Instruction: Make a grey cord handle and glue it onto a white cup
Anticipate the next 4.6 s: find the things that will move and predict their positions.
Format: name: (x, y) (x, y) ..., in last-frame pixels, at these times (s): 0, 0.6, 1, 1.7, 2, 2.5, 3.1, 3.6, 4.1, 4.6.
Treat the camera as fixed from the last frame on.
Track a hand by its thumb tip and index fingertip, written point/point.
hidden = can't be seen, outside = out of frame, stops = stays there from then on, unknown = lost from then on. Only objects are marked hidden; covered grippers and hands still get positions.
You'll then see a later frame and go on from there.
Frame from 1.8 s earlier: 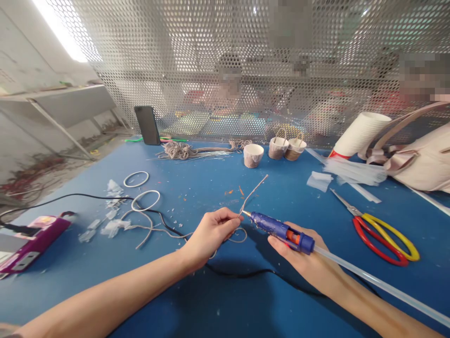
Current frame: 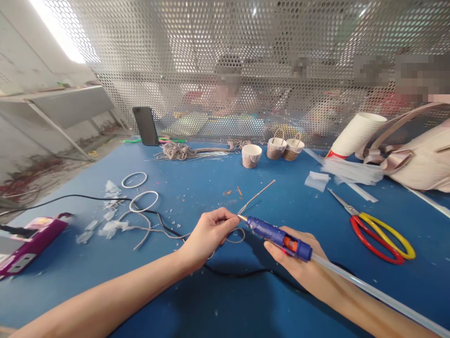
blue hot glue gun: (278, 238) (277, 240) (281, 235) (279, 239) (279, 239) (281, 236) (281, 237) (298, 208) (282, 197) (289, 202)
grey cord: (238, 216) (237, 215) (237, 215) (238, 215) (238, 215) (239, 215) (239, 215) (228, 209) (227, 208) (242, 233)
left hand: (243, 217)/(238, 228) (242, 217)/(235, 228) (242, 216)/(234, 228) (243, 217)/(235, 228) (243, 217)/(235, 229) (243, 218)/(235, 229) (243, 218)/(236, 229) (233, 209)/(227, 219) (228, 211)/(225, 219) (243, 241)/(239, 247)
right hand: (268, 240)/(281, 253) (267, 242)/(275, 252) (267, 241)/(274, 250) (267, 242)/(274, 251) (268, 242)/(278, 254) (269, 239)/(283, 255) (268, 242)/(283, 256) (285, 214)/(283, 226) (283, 212)/(288, 212) (253, 231)/(245, 222)

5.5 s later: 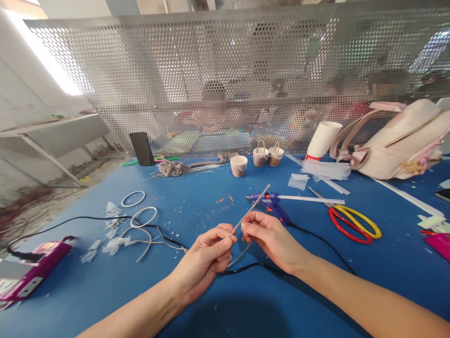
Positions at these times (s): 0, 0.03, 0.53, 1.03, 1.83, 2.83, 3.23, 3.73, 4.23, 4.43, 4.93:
grey cord: (234, 232) (234, 232) (243, 243) (236, 235) (236, 233) (224, 231) (222, 218) (217, 223) (219, 219) (222, 235) (185, 204)
left hand: (234, 240)/(234, 244) (235, 240)/(235, 245) (243, 251)/(241, 259) (236, 241)/(236, 246) (227, 236)/(234, 239) (215, 231)/(221, 235) (209, 224)/(217, 227) (200, 225)/(204, 231) (183, 217)/(190, 222) (189, 233)/(194, 243) (166, 191)/(168, 195)
right hand: (242, 225)/(245, 228) (242, 225)/(244, 227) (241, 228)/(243, 228) (245, 235)/(246, 236) (255, 236)/(248, 240) (229, 238)/(232, 238) (233, 231)/(236, 233) (242, 234)/(241, 233) (274, 245)/(263, 231) (261, 212)/(265, 215) (282, 323)/(257, 304)

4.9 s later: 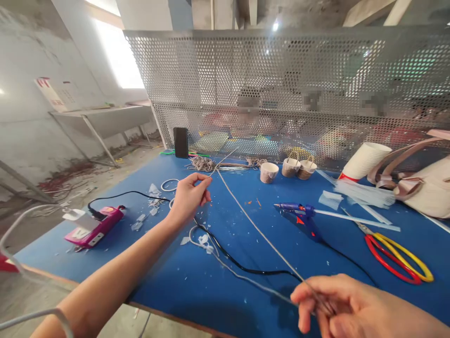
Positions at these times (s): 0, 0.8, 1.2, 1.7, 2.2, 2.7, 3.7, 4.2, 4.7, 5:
grey cord: (232, 195) (243, 219) (244, 237) (246, 244) (254, 247) (261, 245) (259, 241) (256, 233) (265, 252) (273, 262)
left hand: (213, 180)/(213, 184) (242, 229)/(238, 238) (240, 247)/(239, 252) (239, 254)/(244, 255) (249, 258)/(255, 263) (247, 254)/(262, 253) (257, 245)/(253, 249) (256, 234)/(246, 239) (264, 249)/(257, 259) (266, 259)/(262, 274)
right hand: (333, 323)/(294, 303) (254, 218)/(251, 222) (251, 245)/(244, 249) (253, 253)/(246, 253) (253, 258)/(246, 262) (271, 251)/(268, 268) (269, 237)/(265, 247) (267, 245)/(264, 253) (263, 244)/(263, 244) (271, 255)/(268, 256)

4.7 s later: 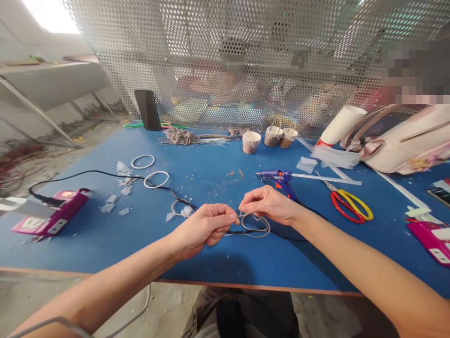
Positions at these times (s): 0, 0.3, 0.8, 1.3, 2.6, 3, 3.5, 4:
grey cord: (242, 218) (249, 225) (233, 207) (234, 215) (217, 221) (216, 198) (220, 204) (228, 207)
left hand: (240, 216)/(235, 225) (243, 224)/(239, 237) (229, 207)/(228, 216) (219, 217)/(217, 230) (183, 211)/(180, 223) (205, 208)/(210, 210) (215, 208)/(221, 212) (223, 211)/(220, 216)
right hand: (241, 211)/(241, 211) (248, 220)/(245, 221) (244, 212)/(236, 215) (255, 210)/(246, 209) (310, 227)/(306, 218) (230, 208)/(225, 196) (230, 230)/(216, 229) (247, 221)/(241, 232)

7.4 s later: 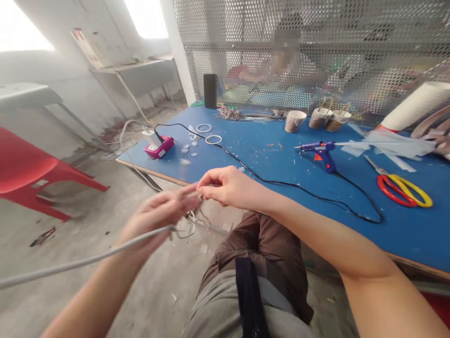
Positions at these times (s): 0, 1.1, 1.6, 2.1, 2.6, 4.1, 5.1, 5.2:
blue hot glue gun: (321, 152) (321, 152) (321, 152) (321, 152) (319, 139) (322, 129) stops
grey cord: (198, 208) (131, 174) (160, 155) (186, 139) (209, 124) (220, 130) (228, 112) (228, 107)
black power cable: (271, 182) (271, 182) (271, 182) (257, 170) (262, 161) (254, 121) (253, 103) (257, 98)
left hand: (188, 201)/(187, 205) (130, 156)/(126, 159) unknown
right hand: (202, 193)/(202, 197) (193, 131)/(188, 126) (352, 219)/(363, 207) (315, 169)/(319, 164) (322, 138)/(324, 134) (299, 190)/(301, 176) (248, 183)/(258, 166) (209, 164)/(221, 151)

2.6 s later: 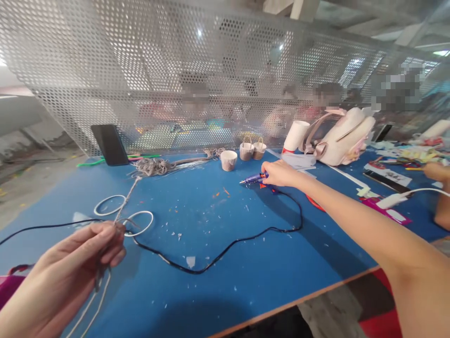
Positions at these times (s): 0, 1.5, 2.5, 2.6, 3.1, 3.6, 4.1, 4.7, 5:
blue hot glue gun: (260, 178) (259, 169) stops
grey cord: (112, 239) (142, 232) (147, 201) (147, 195) (157, 191) (165, 197) (174, 198) (176, 204) (195, 221)
black power cable: (225, 252) (195, 204) (185, 184) (189, 178) (190, 184) (197, 197) (199, 196) (214, 213) (230, 243)
left hand: (120, 235)/(113, 243) (165, 182)/(162, 187) (164, 147)/(159, 149) (165, 141)/(161, 142) (169, 141)/(161, 143) (180, 156)/(173, 154) (186, 160)/(179, 161) (180, 171)/(178, 175) (210, 194)/(207, 200)
right hand: (263, 178)/(262, 173) (272, 249)/(265, 226) (215, 278)/(218, 235) (138, 288)/(157, 239) (214, 225)/(218, 204) (246, 285)/(229, 243) outside/(120, 314) (184, 315)/(193, 291) (238, 220)/(231, 219)

